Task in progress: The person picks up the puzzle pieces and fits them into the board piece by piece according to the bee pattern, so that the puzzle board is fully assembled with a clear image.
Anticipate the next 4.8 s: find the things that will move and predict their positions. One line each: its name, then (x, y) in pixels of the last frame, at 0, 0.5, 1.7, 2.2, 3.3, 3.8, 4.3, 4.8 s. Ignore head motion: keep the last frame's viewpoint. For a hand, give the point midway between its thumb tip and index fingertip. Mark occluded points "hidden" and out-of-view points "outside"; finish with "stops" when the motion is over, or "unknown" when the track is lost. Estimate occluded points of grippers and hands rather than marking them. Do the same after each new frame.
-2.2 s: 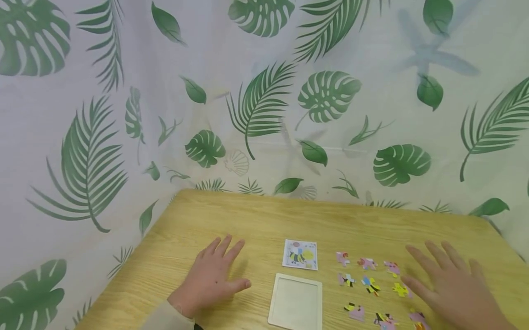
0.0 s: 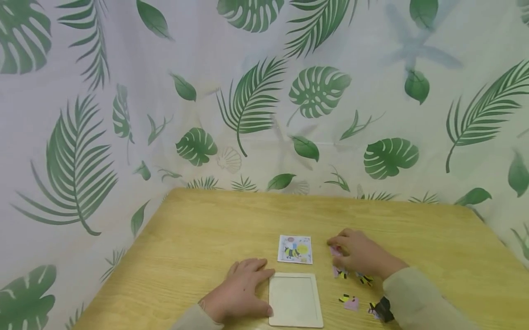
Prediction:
pink corner puzzle piece with red patch: (336, 251) (336, 251) (337, 251) (329, 255) (285, 276) (282, 280) stops
right hand: (332, 244) (334, 245) (339, 241) (330, 243) (293, 260) (289, 264) (295, 274) (295, 279)

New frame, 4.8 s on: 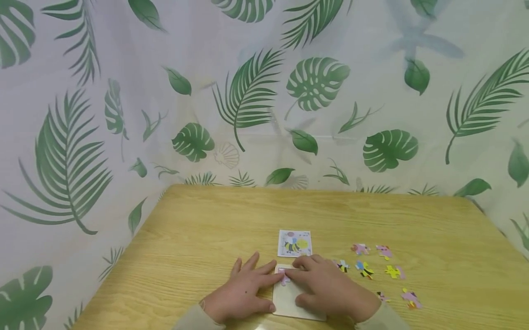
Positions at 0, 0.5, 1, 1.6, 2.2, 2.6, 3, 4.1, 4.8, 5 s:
right hand: (294, 274) (293, 275) (294, 271) (332, 250) (358, 234) (362, 234) (364, 233) (358, 242) stops

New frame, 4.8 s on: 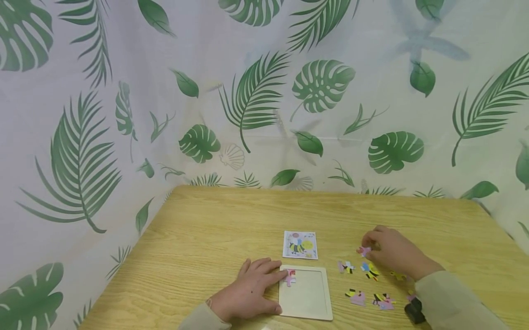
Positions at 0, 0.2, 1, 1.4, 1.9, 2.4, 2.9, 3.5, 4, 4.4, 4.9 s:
pink edge puzzle piece with red tab: (365, 251) (365, 251) (362, 248) (351, 251) (331, 264) (310, 272) (298, 276) stops
right hand: (364, 244) (365, 244) (365, 240) (353, 241) (335, 250) (315, 257) (306, 262) (304, 263) (303, 261) (308, 260) (307, 263)

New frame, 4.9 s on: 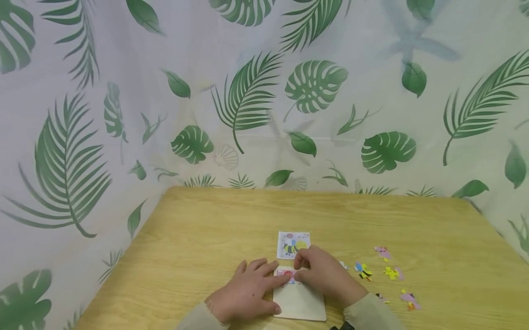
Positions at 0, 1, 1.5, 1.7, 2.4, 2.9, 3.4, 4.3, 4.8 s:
right hand: (301, 264) (301, 264) (301, 264) (301, 264) (304, 262) (345, 250) (382, 239) (376, 245) (377, 246)

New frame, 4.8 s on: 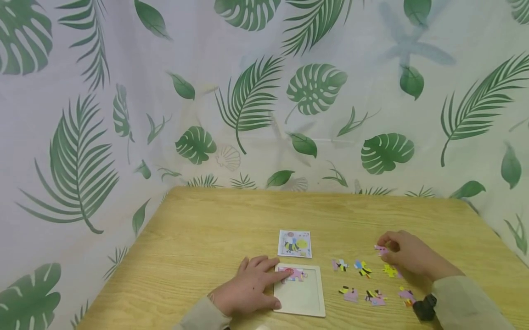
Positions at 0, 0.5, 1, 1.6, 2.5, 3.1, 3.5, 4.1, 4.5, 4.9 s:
pink corner puzzle piece with yellow tab: (382, 249) (382, 248) (373, 247) (345, 257) (311, 277) stops
right hand: (377, 245) (378, 243) (369, 236) (346, 247) (316, 260) (313, 261) (313, 260) (312, 261) (317, 261) (317, 261)

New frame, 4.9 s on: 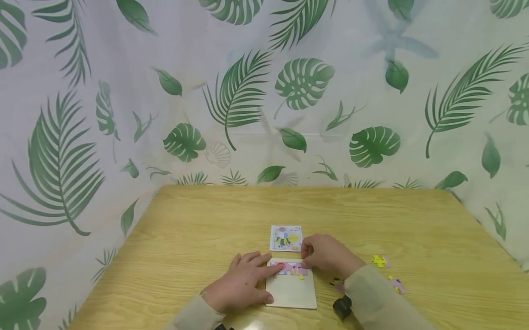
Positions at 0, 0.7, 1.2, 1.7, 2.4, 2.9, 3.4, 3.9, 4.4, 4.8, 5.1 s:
pink and white puzzle piece with bee stripes: (331, 257) (331, 257) (331, 257) (331, 257) (331, 257) (331, 257) (331, 258) (331, 259) (331, 259) (327, 261) (317, 267)
left hand: (288, 271) (305, 278) (293, 271) (279, 273) (281, 273) unknown
right hand: (309, 255) (307, 255) (306, 255) (306, 255) (326, 249) (332, 247) (333, 251) (333, 252) (334, 253) (332, 250) (320, 251)

